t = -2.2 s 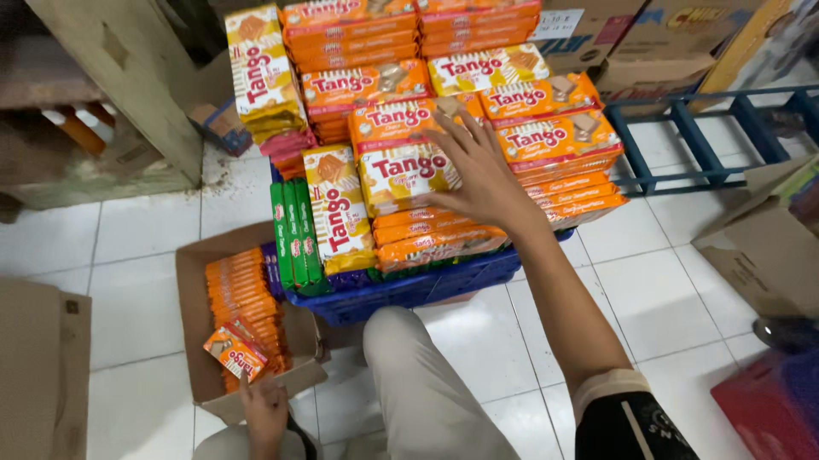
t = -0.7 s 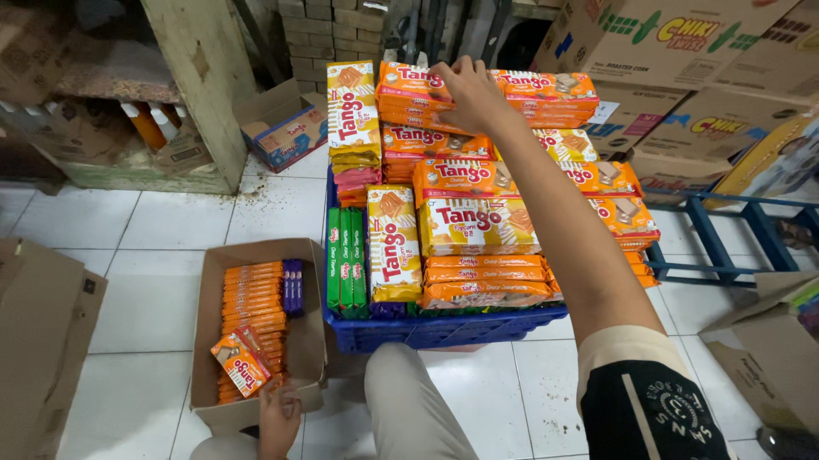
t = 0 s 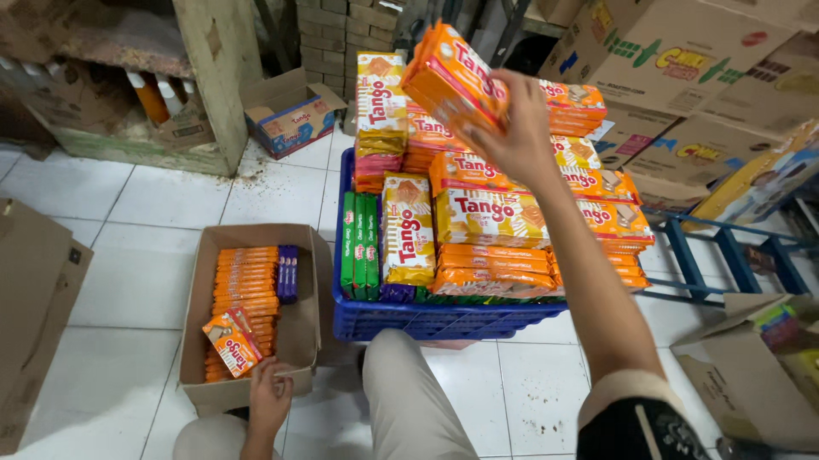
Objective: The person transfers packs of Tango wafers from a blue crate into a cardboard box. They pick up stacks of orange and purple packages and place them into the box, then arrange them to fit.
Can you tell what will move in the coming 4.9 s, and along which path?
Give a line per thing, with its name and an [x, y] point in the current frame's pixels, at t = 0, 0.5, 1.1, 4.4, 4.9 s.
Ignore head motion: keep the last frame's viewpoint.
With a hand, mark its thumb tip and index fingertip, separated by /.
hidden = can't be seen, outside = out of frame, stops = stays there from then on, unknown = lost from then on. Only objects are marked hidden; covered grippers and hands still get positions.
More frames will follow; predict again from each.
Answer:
stack of orange Tango wafer packs: [454, 83] [271, 332] [242, 323] [225, 328] [225, 328]
stack of orange Tango wafer packs: [569, 107] [569, 107] hidden [351, 343] [263, 323]
left hand: [291, 381]/[290, 372] [337, 410]/[284, 363] [252, 342]/[237, 339] [348, 416]/[320, 388] [300, 359]/[266, 338]
right hand: [467, 136]/[485, 88] [277, 365]/[311, 314] [279, 324]/[284, 318] [380, 349]/[374, 326] [279, 302]/[291, 307]

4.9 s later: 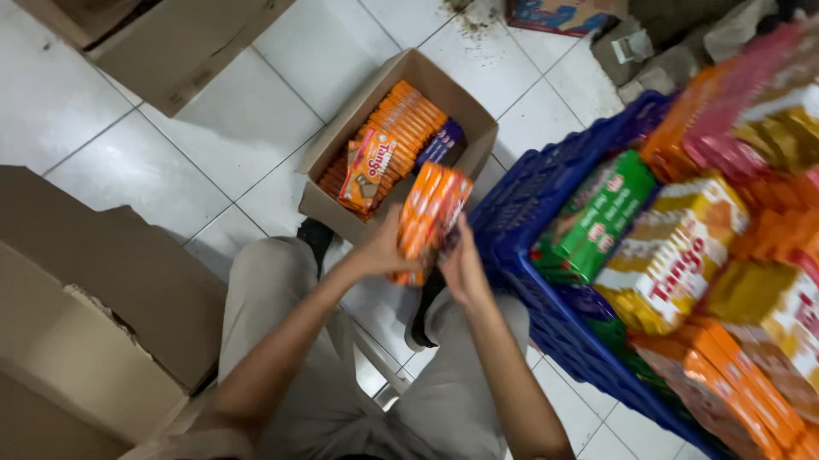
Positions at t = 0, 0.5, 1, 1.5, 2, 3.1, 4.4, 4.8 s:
stack of orange Tango wafer packs: [431, 220] [419, 170] [418, 134] [416, 124] [424, 130] stops
stack of yellow-white Tango wafer packs: [783, 102] [783, 102] [783, 102] [783, 102] [783, 102] [790, 82] [416, 195] [415, 147]
left hand: [431, 276]/[413, 225] [433, 183]/[417, 183] [418, 156]/[408, 142] [421, 153]/[425, 139] [425, 228]/[426, 205] [449, 178]/[451, 170] [429, 196]/[419, 160] [427, 145]/[411, 116]
right hand: [462, 215]/[453, 217] [449, 193]/[451, 190] [437, 194]/[439, 188] [426, 190]/[429, 185] [458, 250]/[470, 237] [685, 170]/[804, 144] [385, 302]/[389, 278] [384, 294]/[397, 281]

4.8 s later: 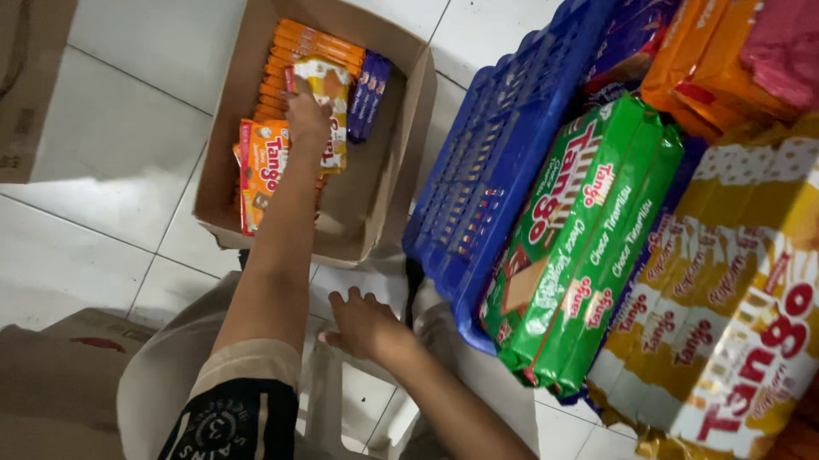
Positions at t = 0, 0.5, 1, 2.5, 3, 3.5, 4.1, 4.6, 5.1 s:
stack of yellow-white Tango wafer packs: [324, 112] [299, 109] [299, 122] stops
stack of yellow-white Tango wafer packs: outside outside outside outside outside [338, 368] [296, 270] [305, 244] [312, 242]
left hand: [331, 109]/[293, 77] [335, 152]/[341, 120] [340, 274]/[327, 236] [388, 293]/[395, 278] outside/[523, 404] outside/[284, 334] [262, 298]/[303, 277] [282, 284]/[285, 216] [300, 245]/[314, 228]
right hand: [322, 346]/[340, 316] [324, 324]/[331, 298] outside outside outside outside [348, 332]/[349, 271] [322, 297]/[331, 263] [323, 272]/[360, 235]

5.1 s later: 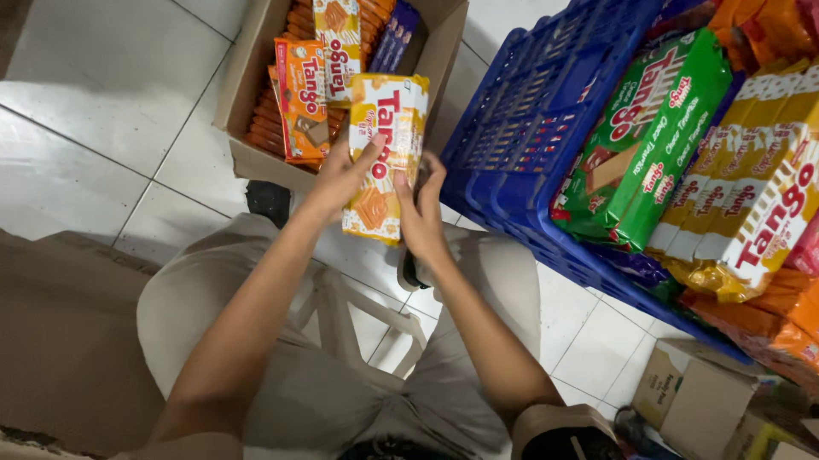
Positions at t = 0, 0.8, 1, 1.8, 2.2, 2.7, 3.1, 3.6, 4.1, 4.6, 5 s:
stack of yellow-white Tango wafer packs: [338, 49] [338, 49] [338, 49] [338, 49] [338, 49] [338, 45] [352, 29] [370, 17] [332, 27] [392, 91] [384, 100]
stack of yellow-white Tango wafer packs: [384, 156] [387, 115] [377, 117] [373, 92] [367, 107] [350, 107] stops
left hand: [388, 150]/[387, 143] [338, 127]/[300, 101] [331, 145]/[300, 120] [353, 157]/[313, 127] [354, 155]/[316, 128] [354, 154]/[311, 119] [350, 147]/[309, 117] [393, 141]/[322, 32] [389, 113]/[324, 54] [379, 181]/[342, 133] [376, 185]/[344, 147]
right hand: [395, 183]/[423, 157] [382, 127]/[424, 103] [371, 120]/[405, 101] [345, 122]/[389, 94] [362, 127]/[386, 104] [332, 87]/[354, 92] [368, 46]/[392, 31] [403, 16]/outside [371, 70]/[406, 23] [382, 109]/[421, 98] [380, 125]/[418, 94]

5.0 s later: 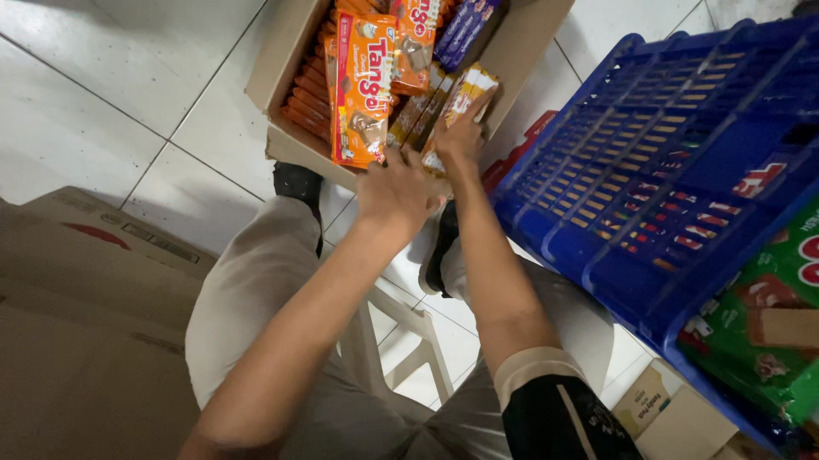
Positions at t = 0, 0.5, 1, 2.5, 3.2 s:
stack of yellow-white Tango wafer packs: [461, 112] [458, 112] [448, 107] [448, 89] [442, 90]
left hand: [435, 212]/[405, 160] [439, 207]/[405, 157] [452, 212]/[416, 164] [468, 258]/[446, 214] [462, 250]/[442, 214]
right hand: [441, 129]/[493, 100] [434, 129]/[488, 104] [448, 120]/[482, 101] [421, 94]/[479, 90] [395, 113]/[449, 99]

